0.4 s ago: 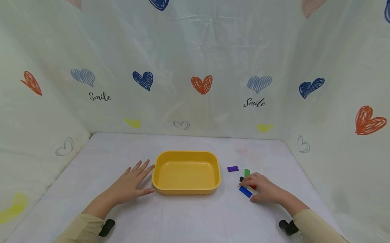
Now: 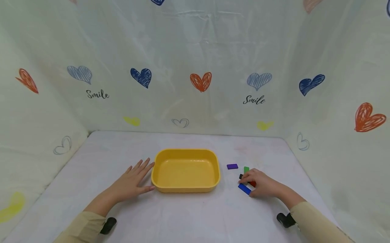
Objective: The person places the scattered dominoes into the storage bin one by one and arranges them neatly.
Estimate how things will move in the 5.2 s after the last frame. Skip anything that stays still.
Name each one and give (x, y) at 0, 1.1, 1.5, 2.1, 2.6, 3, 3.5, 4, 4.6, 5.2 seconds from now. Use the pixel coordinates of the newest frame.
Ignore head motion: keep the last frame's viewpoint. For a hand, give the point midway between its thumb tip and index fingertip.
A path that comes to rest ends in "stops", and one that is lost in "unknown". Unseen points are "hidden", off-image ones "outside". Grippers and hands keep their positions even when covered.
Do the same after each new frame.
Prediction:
blue domino: (244, 189) (241, 183) (233, 170) (213, 159) (194, 155) (181, 154) (169, 157) (166, 161) (167, 167) (167, 168)
right hand: (243, 192) (239, 185) (231, 172) (210, 161) (192, 157) (179, 156) (167, 160) (163, 164) (163, 171) (167, 167)

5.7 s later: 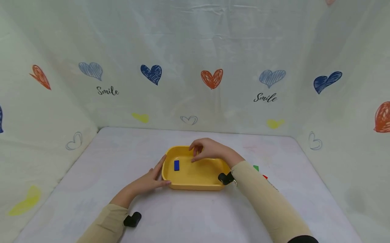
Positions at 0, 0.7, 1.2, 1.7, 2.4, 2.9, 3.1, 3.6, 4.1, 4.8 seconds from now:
white domino: (261, 189) (261, 189) (261, 189) (261, 189) (262, 188) (262, 189) (261, 189) (260, 188) (254, 174) (227, 161)
right hand: (189, 157) (221, 157) (242, 166) (256, 179) (261, 190) (261, 191) (260, 192) (260, 192) (255, 177) (227, 164)

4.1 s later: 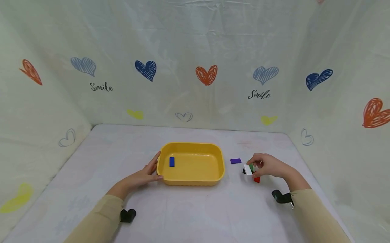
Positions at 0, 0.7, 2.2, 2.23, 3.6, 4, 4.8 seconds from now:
white domino: (248, 170) (221, 157) (180, 159) (180, 160) (176, 161) stops
right hand: (249, 173) (221, 160) (179, 161) (179, 161) (175, 163) (174, 163) (206, 150)

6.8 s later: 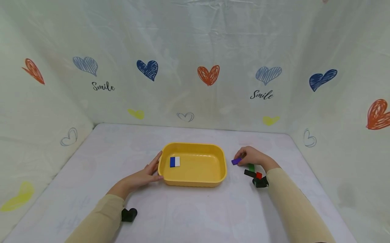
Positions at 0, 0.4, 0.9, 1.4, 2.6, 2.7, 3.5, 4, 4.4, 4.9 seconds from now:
purple domino: (236, 161) (236, 160) (234, 153) (227, 145) (195, 146) (194, 148) (186, 162) stops
right hand: (235, 163) (235, 162) (232, 156) (224, 148) (193, 150) (191, 151) (183, 166) (181, 165) (185, 163) (182, 166)

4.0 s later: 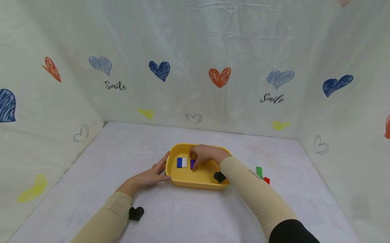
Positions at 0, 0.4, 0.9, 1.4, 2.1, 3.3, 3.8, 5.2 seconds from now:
right hand: (189, 165) (193, 163) (190, 167) (189, 167) (188, 166) (188, 164) (188, 160) (256, 176)

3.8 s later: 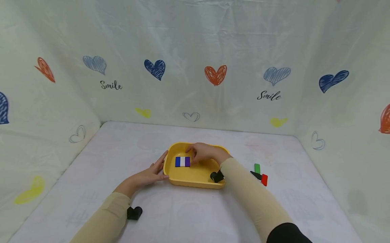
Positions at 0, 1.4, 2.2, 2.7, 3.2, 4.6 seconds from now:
black domino: (256, 175) (256, 175) (256, 175) (255, 179) (254, 179) (228, 153)
right hand: (186, 159) (254, 174) (255, 178) (253, 182) (254, 181) (229, 156)

